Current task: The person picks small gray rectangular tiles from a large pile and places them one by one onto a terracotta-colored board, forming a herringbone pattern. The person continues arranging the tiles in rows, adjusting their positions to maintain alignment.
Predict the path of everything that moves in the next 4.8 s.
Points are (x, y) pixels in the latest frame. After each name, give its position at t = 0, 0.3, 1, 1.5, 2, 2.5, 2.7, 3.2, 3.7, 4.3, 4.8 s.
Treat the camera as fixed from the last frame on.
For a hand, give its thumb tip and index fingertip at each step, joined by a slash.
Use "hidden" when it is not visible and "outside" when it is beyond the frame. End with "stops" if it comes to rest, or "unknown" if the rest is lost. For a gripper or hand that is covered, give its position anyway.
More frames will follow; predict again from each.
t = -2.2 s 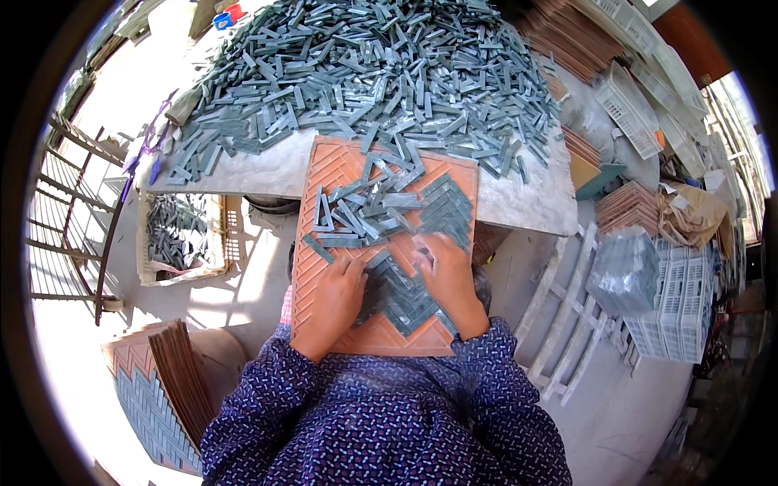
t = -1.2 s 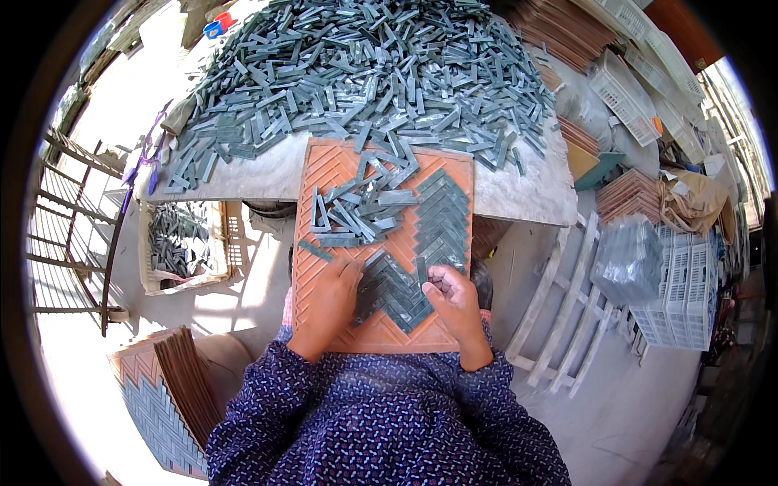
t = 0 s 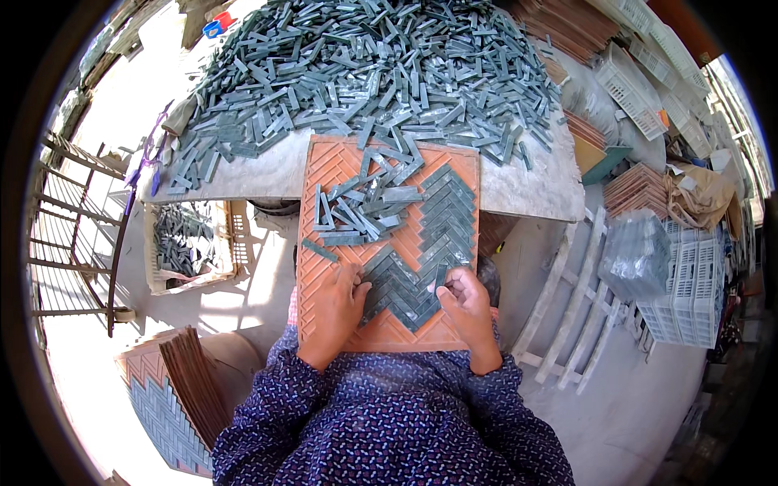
gray rectangular tile: (440, 277) (432, 276) (430, 277) (434, 277) (428, 278) (440, 275) (435, 277) (430, 279) (421, 258) (403, 248) (377, 233)
dark gray-green rectangular tile: (320, 250) (320, 250) (320, 250) (320, 250) (320, 250) (320, 250) (320, 250) (320, 250) (320, 250) (327, 245) (333, 241)
left hand: (366, 286)/(361, 274) (369, 283)/(366, 273) (365, 276)/(363, 266) (360, 267)/(363, 257) (355, 266)/(368, 251) (399, 315)/(409, 273) (402, 315)/(409, 271) (389, 314)/(388, 269) (396, 220)/(393, 188) (338, 217)/(328, 192) (325, 264)/(321, 248)
right hand: (437, 289)/(441, 281) (432, 293)/(439, 277) (430, 295)/(436, 281) (433, 295)/(439, 280) (429, 295)/(434, 278) (438, 293)/(443, 278) (435, 294)/(439, 279) (433, 288)/(439, 274) (430, 272)/(433, 261) (414, 257)/(410, 245) (387, 236)/(384, 222)

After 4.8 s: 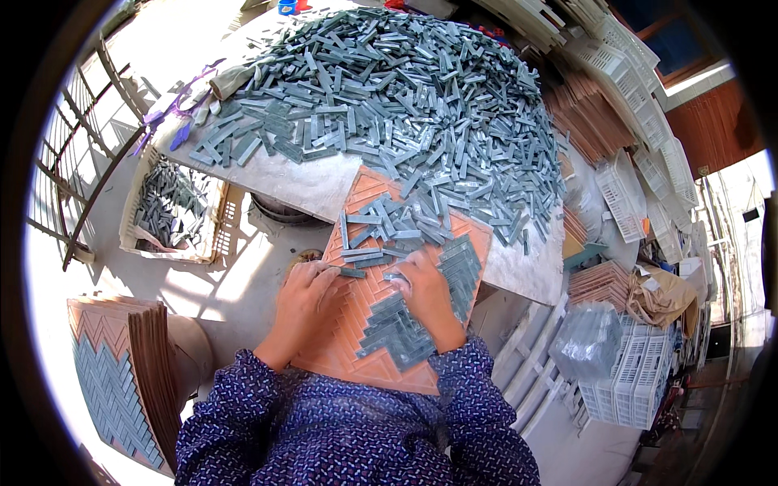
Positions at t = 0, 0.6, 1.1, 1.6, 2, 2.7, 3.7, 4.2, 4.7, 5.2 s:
gray rectangular tile: (393, 277) (346, 341) (345, 346) (344, 345) (344, 345) (344, 345) hidden hidden hidden hidden
dark gray-green rectangular tile: (350, 272) (315, 315) (317, 336) (321, 331) (325, 329) hidden hidden hidden hidden hidden
small bunch of gray tiles: (362, 255) (362, 255) (362, 255) (362, 255) (362, 255) (354, 296) (323, 323) (329, 322) stops
left hand: (332, 291)/(334, 275) (307, 326)/(307, 311) (307, 349)/(306, 335) (310, 344)/(308, 334) (314, 340)/(313, 329) (338, 299)/(339, 285) (307, 331)/(307, 316) (311, 330)/(314, 320) (325, 336)/(335, 318) (332, 341)/(338, 323)
right hand: (395, 280)/(397, 268) (350, 335)/(345, 322) (347, 339)/(341, 325) (368, 338)/(369, 324) (365, 333)/(368, 320) (365, 301)/(366, 281) (349, 345)/(354, 328) (349, 332)/(352, 324) (368, 301)/(367, 287) (348, 318)/(354, 297)

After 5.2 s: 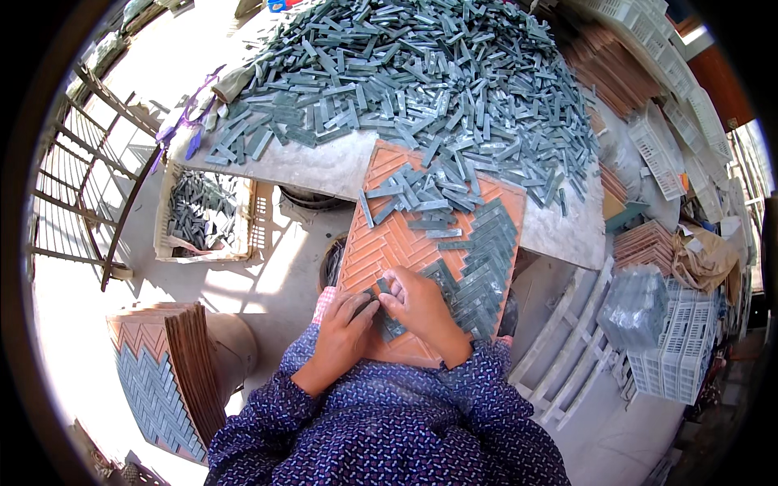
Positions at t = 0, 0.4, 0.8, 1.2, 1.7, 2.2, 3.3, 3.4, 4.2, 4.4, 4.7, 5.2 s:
blue-gray rectangular tile: (366, 210) (366, 210) (364, 207) (344, 233) (356, 284) (358, 285) (365, 284) (365, 284) hidden hidden hidden hidden
gray rectangular tile: hidden hidden hidden (441, 298) (439, 297) (439, 297) (377, 311) (372, 310) (367, 287) hidden hidden hidden
gray rectangular tile: hidden hidden hidden (379, 204) (379, 204) (379, 204) (379, 204) (379, 204) (379, 204) (384, 202) (378, 209) (359, 275)
gray rectangular tile: hidden hidden hidden hidden hidden hidden hidden hidden (417, 257) (390, 290) (392, 295) hidden
left hand: (368, 321)/(373, 302) (346, 287)/(349, 276) (372, 216)/(355, 210) (340, 252)/(334, 245) (339, 300)/(341, 287) (342, 296)/(346, 286) (368, 308)/(374, 300) (363, 306)/(369, 300) (367, 225)/(366, 207) (377, 217)/(375, 202) (366, 221)/(363, 208) (344, 285)/(349, 276)
right hand: (383, 296)/(387, 274) (385, 300)/(380, 279) (396, 304)/(397, 282) (427, 295)/(427, 279) (428, 294)/(431, 280) (426, 294)/(428, 280) (384, 323)/(388, 310) (384, 323)/(387, 311) (424, 272)/(427, 261) (396, 302)/(400, 293) (392, 302)/(398, 296) (393, 300)/(391, 285)

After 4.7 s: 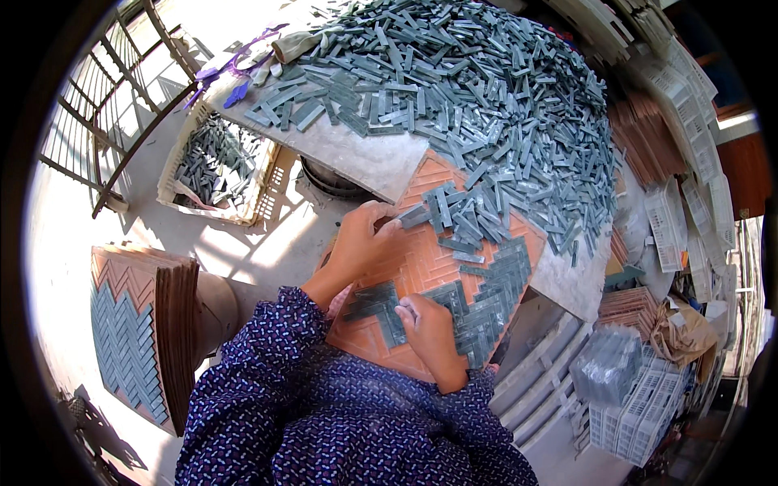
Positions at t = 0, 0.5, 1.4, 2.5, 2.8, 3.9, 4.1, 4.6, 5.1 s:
gray rectangular tile: (410, 216) (374, 276) (378, 274) hidden hidden hidden hidden hidden hidden
small bunch of gray tiles: hidden hidden (465, 256) (450, 247) (462, 265) (408, 280) (404, 285) (413, 300) (445, 324)
dark gray rectangular tiles: hidden hidden hidden hidden (450, 248) (379, 280) (388, 281) (368, 266) (381, 265)
left hand: (394, 224)/(394, 211) (356, 282)/(362, 274) (341, 258)/(346, 251) (396, 296)/(399, 285) (435, 266)/(447, 248) (372, 284)/(369, 266) (385, 300)/(380, 281) (357, 273)/(357, 262) (367, 273)/(369, 263)
right hand: (399, 309)/(405, 305) (400, 308)/(403, 293) (452, 276)/(460, 261) (451, 264)/(459, 247) (460, 272)/(470, 255) (403, 292)/(412, 271) (398, 294)/(409, 266) (401, 302)/(406, 278) (429, 322)/(436, 304)

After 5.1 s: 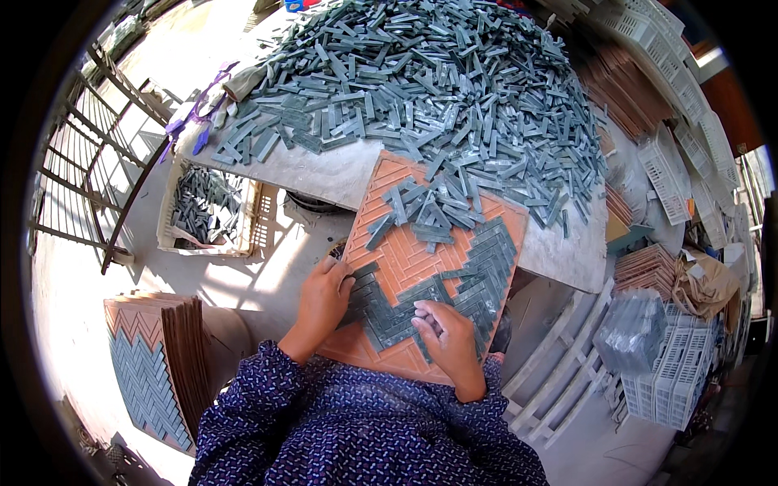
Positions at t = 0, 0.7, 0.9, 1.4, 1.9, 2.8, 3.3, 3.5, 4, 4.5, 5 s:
small bunch of gray tiles: (430, 321) (444, 318) (443, 321) (435, 249) (405, 279) hidden hidden hidden hidden hidden hidden
dark gray rectangular tiles: (361, 272) (356, 251) (357, 257) (368, 257) (372, 260) (372, 260) (372, 260) hidden hidden hidden hidden
gray rectangular tile: hidden hidden hidden hidden hidden (442, 247) (399, 268) (417, 271) (434, 266) (454, 260) (406, 259)
left hand: (350, 283)/(349, 273) (351, 260)/(347, 245) (345, 265)/(347, 257) (355, 263)/(357, 256) (353, 267)/(355, 259) (398, 330)/(403, 293) (400, 331)/(396, 289) (403, 323)/(402, 286) (417, 319)/(413, 274) (404, 332)/(400, 288) (400, 324)/(402, 289)
right hand: (416, 321)/(419, 302) (432, 318)/(436, 303) (430, 320)/(433, 304) (433, 251)/(436, 234) (408, 285)/(411, 273) (442, 254)/(447, 242) (403, 282)/(408, 268) (413, 276)/(416, 264) (433, 271)/(433, 263) (447, 259)/(450, 249) (414, 267)/(418, 260)

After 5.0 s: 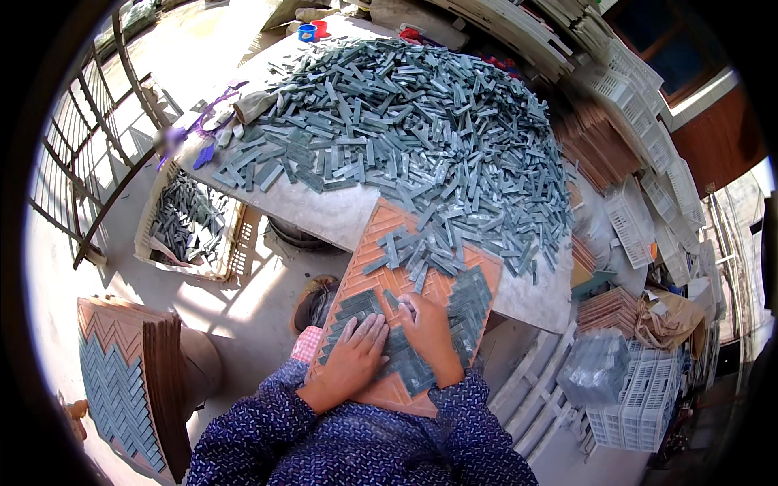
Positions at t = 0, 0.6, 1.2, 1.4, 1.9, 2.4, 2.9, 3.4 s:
gray rectangular tile: hidden hidden (433, 312) (410, 313) hidden hidden hidden hidden
gray rectangular tile: hidden hidden hidden hidden (424, 302) (425, 300) (407, 300) hidden
left hand: (382, 361)/(387, 327) (381, 350)/(389, 321) (377, 347)/(385, 312) (375, 344)/(386, 311) (381, 349)/(391, 320) stops
right hand: (399, 307)/(402, 301) (404, 299)/(404, 292) (442, 321)/(440, 307) (413, 325)/(411, 312) (414, 308)/(424, 297) (435, 310)/(438, 296) (412, 300)/(406, 291) (407, 303)/(410, 294)

